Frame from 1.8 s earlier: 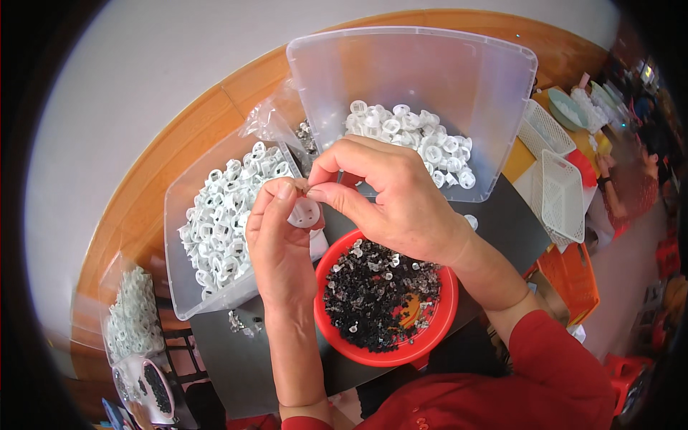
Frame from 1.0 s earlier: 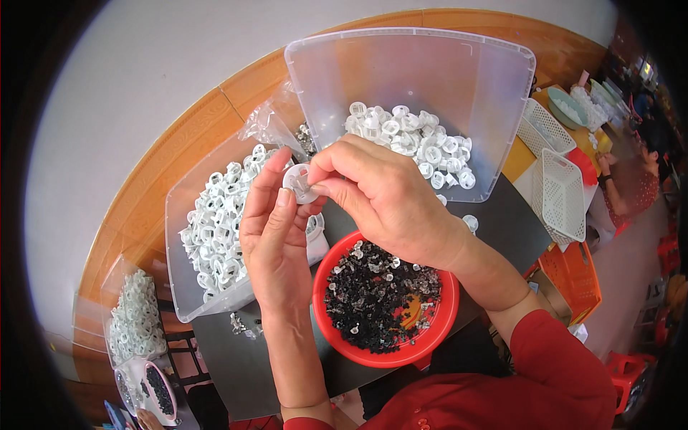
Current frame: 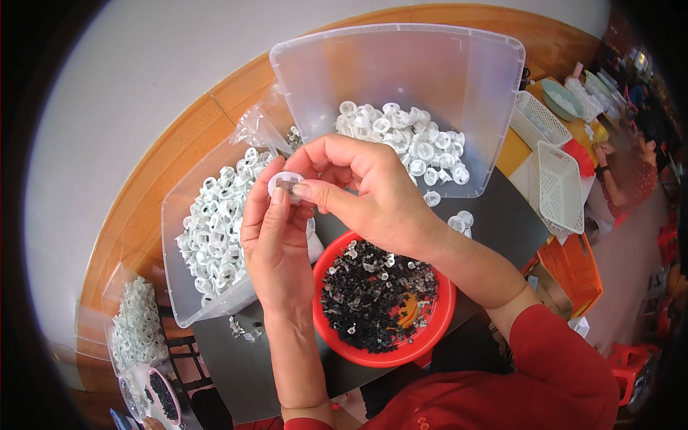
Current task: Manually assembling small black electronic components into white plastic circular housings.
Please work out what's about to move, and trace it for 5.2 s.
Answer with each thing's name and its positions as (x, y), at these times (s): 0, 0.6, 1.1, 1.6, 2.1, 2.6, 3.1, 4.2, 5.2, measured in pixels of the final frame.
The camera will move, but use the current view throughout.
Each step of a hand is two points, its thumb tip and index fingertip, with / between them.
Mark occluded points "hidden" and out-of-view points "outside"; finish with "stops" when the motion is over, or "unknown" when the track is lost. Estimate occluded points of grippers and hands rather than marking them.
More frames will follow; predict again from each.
white round plastic housing: (286, 187) (283, 188) (271, 185) (244, 178) (308, 191) (329, 211) (280, 207) (288, 207) (293, 185)
small metal insert: (287, 186) (284, 186) (270, 185) (246, 182) (308, 194) hidden hidden hidden hidden
left hand: (275, 194)/(273, 162) (273, 191)/(272, 162) (259, 190)/(264, 152) (236, 204)/(232, 148) (293, 210)/(298, 158) (311, 207)/(320, 185) (274, 194)/(280, 184) (271, 193)/(281, 191) (274, 189)/(285, 164)
right hand: (299, 187)/(290, 174) (308, 186)/(295, 174) (295, 190)/(290, 189) (400, 280)/(401, 277) (410, 299)/(412, 296) (388, 253)/(389, 247) (297, 185)/(295, 178) (296, 194)/(314, 194) (309, 182)/(318, 179)

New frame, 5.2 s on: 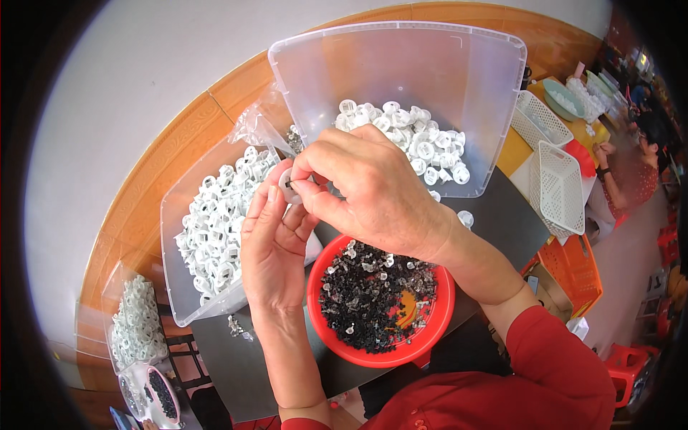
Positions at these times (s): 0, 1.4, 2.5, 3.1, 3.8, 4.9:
white round plastic housing: (290, 185) (290, 183) (291, 187) (289, 185) (290, 192) (308, 195)
small black component: (289, 184) hidden (293, 181) (289, 191) (290, 195) (299, 198)
left hand: (271, 189)/(283, 164) (274, 186)/(294, 165) (268, 193)/(282, 165) (271, 193)/(283, 165) (275, 203)/(278, 171) (282, 203)/(299, 167)
right hand: (306, 182)/(316, 179) (303, 186)/(307, 182) (308, 181)/(315, 173) (304, 189)/(310, 186) (304, 197)/(310, 189) (317, 166)/(310, 159)

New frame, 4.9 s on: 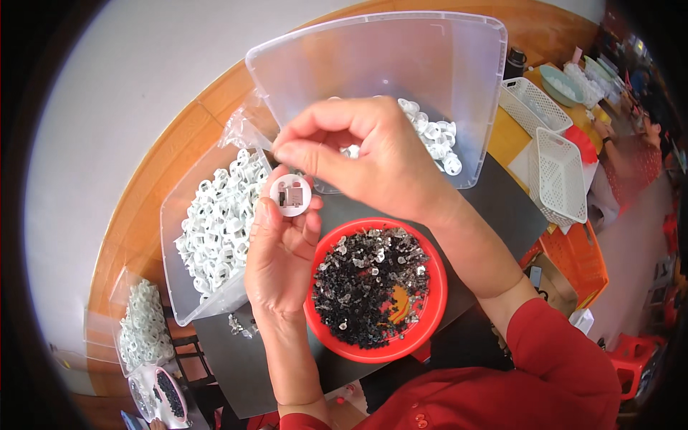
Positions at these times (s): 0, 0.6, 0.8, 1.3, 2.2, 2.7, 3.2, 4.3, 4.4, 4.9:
left hand: (263, 204)/(281, 168) (185, 222)/(243, 165) (181, 225)/(214, 181) (215, 209)/(225, 203) (218, 364)/(229, 360) (284, 333)/(287, 332) (287, 330)/(289, 326) (289, 332)/(293, 329) stops
right hand: (291, 166)/(286, 160) (298, 148)/(298, 138) (295, 148)/(295, 141) (279, 169)/(281, 158) (460, 234)/(463, 230) (489, 170)/(499, 155) (483, 164)/(494, 149) (484, 167)/(494, 153) stops

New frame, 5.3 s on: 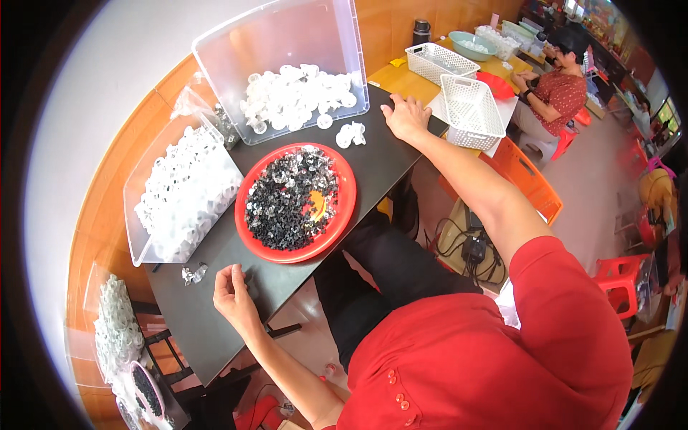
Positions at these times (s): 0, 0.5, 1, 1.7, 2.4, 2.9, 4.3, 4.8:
right hand: (383, 107)/(394, 99) (380, 102)/(391, 94) (380, 97)/(396, 107) (383, 95)/(400, 105) (383, 96)/(399, 107) (385, 97)/(399, 109) (380, 115)/(383, 106) (356, 146)/(355, 135)

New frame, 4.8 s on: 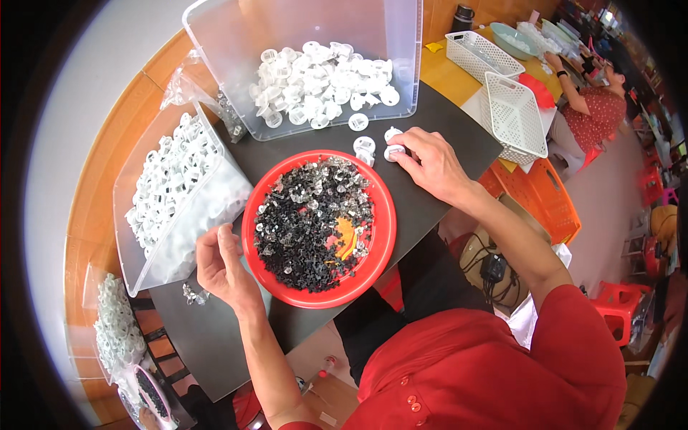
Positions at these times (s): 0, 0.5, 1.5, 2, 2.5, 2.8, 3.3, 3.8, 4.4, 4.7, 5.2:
white round plastic housing: (394, 153) (298, 177) (266, 217) stops
left hand: (223, 230)/(230, 229) (264, 220)/(254, 212) (271, 221)/(265, 217) stops
right hand: (395, 156)/(394, 143) (300, 175)/(296, 168) (267, 214)/(268, 208) stops

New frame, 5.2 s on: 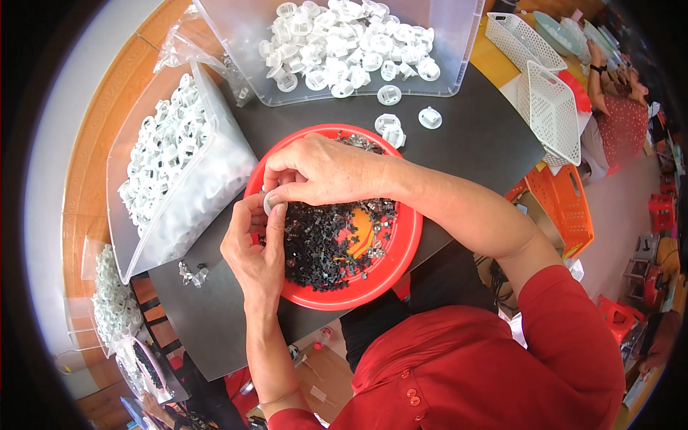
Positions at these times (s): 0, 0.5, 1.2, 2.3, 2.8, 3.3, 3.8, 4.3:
left hand: (278, 205)/(269, 200) (279, 205)/(270, 199) (278, 205)/(270, 198) (275, 209)/(260, 192) (254, 209)/(255, 194) (264, 208)/(263, 191) (265, 209)/(263, 191) (271, 210)/(265, 193)
right hand: (276, 199)/(280, 187) (276, 200)/(280, 187) (275, 200)/(280, 187) (270, 188)/(275, 181) stops

